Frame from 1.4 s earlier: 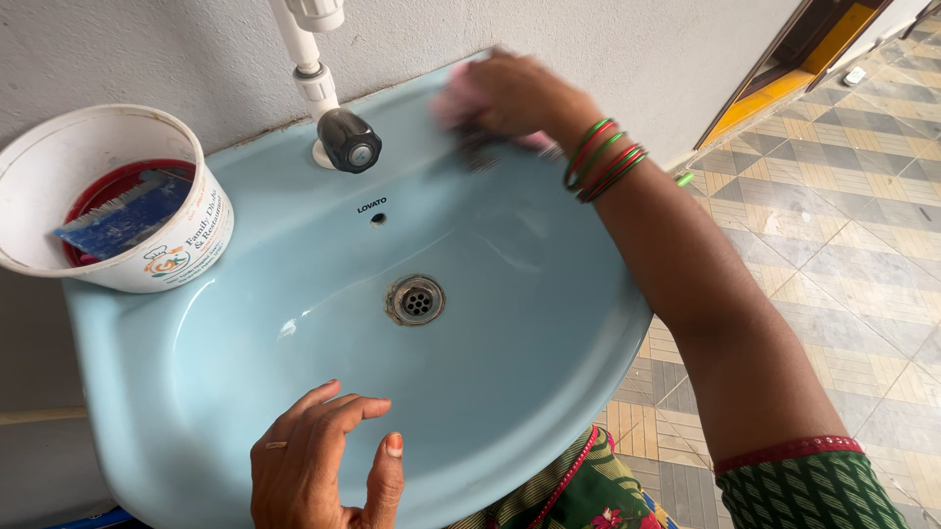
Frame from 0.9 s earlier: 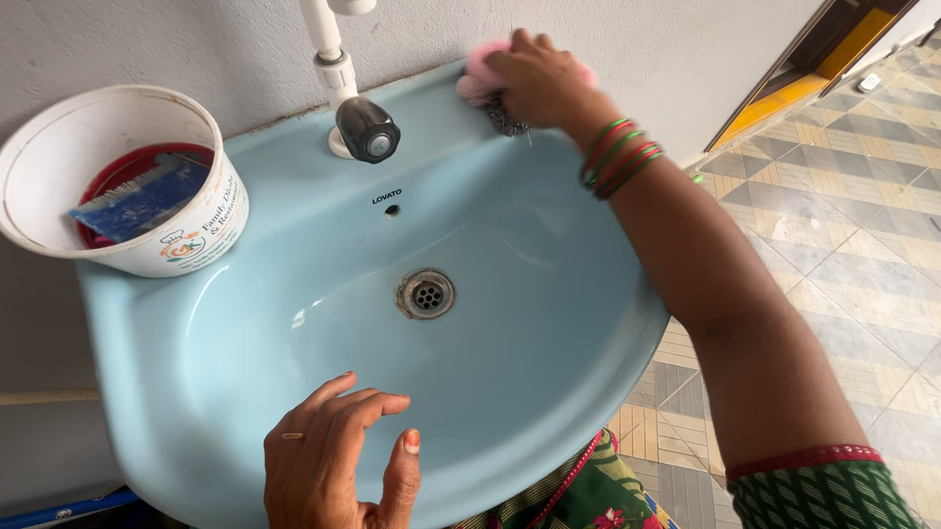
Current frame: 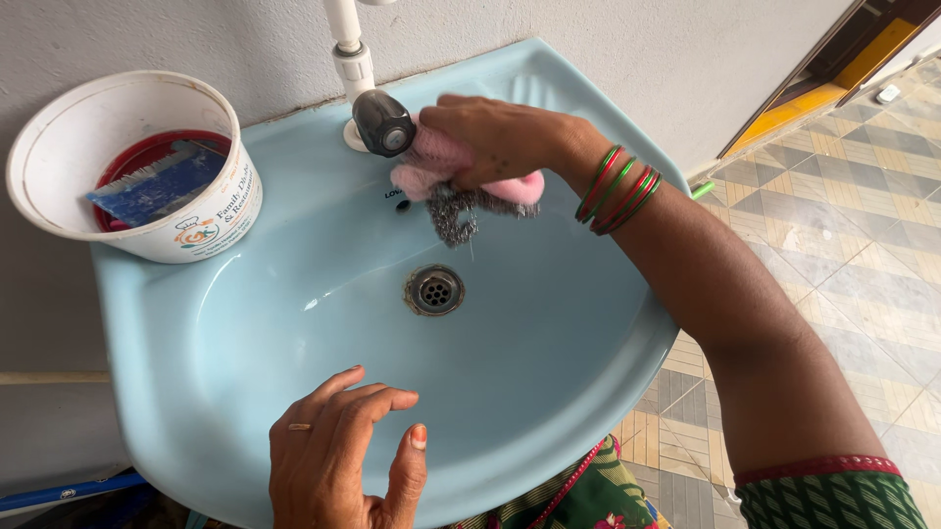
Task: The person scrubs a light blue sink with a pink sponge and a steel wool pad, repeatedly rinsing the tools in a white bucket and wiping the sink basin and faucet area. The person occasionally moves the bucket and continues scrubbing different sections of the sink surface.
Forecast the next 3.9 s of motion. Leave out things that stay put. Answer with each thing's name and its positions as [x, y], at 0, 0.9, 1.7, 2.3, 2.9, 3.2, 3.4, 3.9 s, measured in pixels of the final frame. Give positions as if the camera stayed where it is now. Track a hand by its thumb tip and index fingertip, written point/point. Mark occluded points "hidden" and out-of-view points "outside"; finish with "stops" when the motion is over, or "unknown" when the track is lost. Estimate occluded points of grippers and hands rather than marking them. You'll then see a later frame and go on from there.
pink sponge with steel wool pad: [459, 176] [472, 147] [533, 105] [506, 136] [530, 67] [477, 81] [471, 131] [445, 141]
right hand: [468, 180]/[438, 135] [464, 163]/[452, 110] [523, 115]/[502, 88] [489, 148]/[485, 121] [539, 75]/[530, 42] [480, 108]/[448, 82] [499, 116]/[455, 102] [479, 134]/[424, 122]

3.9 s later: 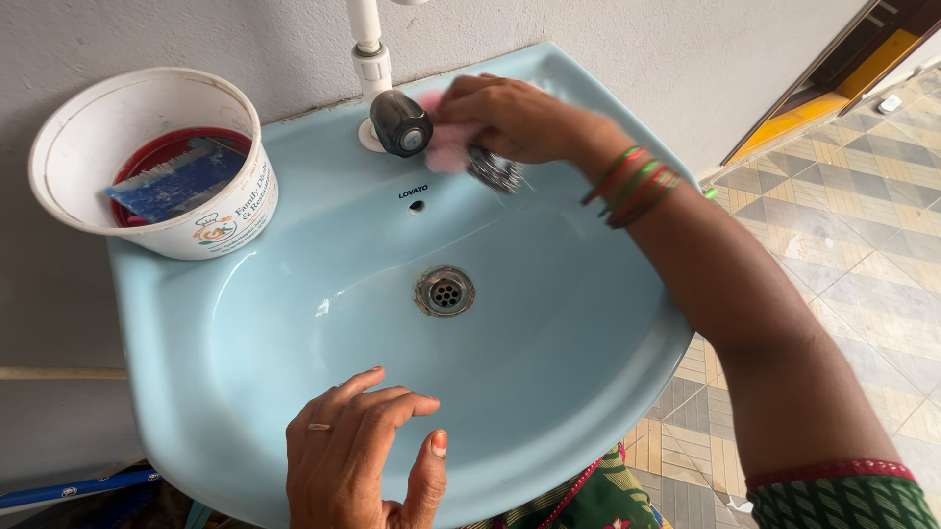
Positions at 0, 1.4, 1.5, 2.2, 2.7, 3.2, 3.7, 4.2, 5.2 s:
pink sponge with steel wool pad: [462, 141] [507, 115] [536, 90] [533, 112] [552, 82] [478, 109] [481, 97] [537, 106] [474, 100]
right hand: [495, 135]/[442, 123] [532, 113]/[498, 91] [546, 89]/[518, 64] [538, 112]/[507, 95] [557, 81]/[548, 54] [496, 119]/[450, 102] [486, 122]/[449, 98] [552, 98]/[523, 84] [481, 115]/[443, 90]

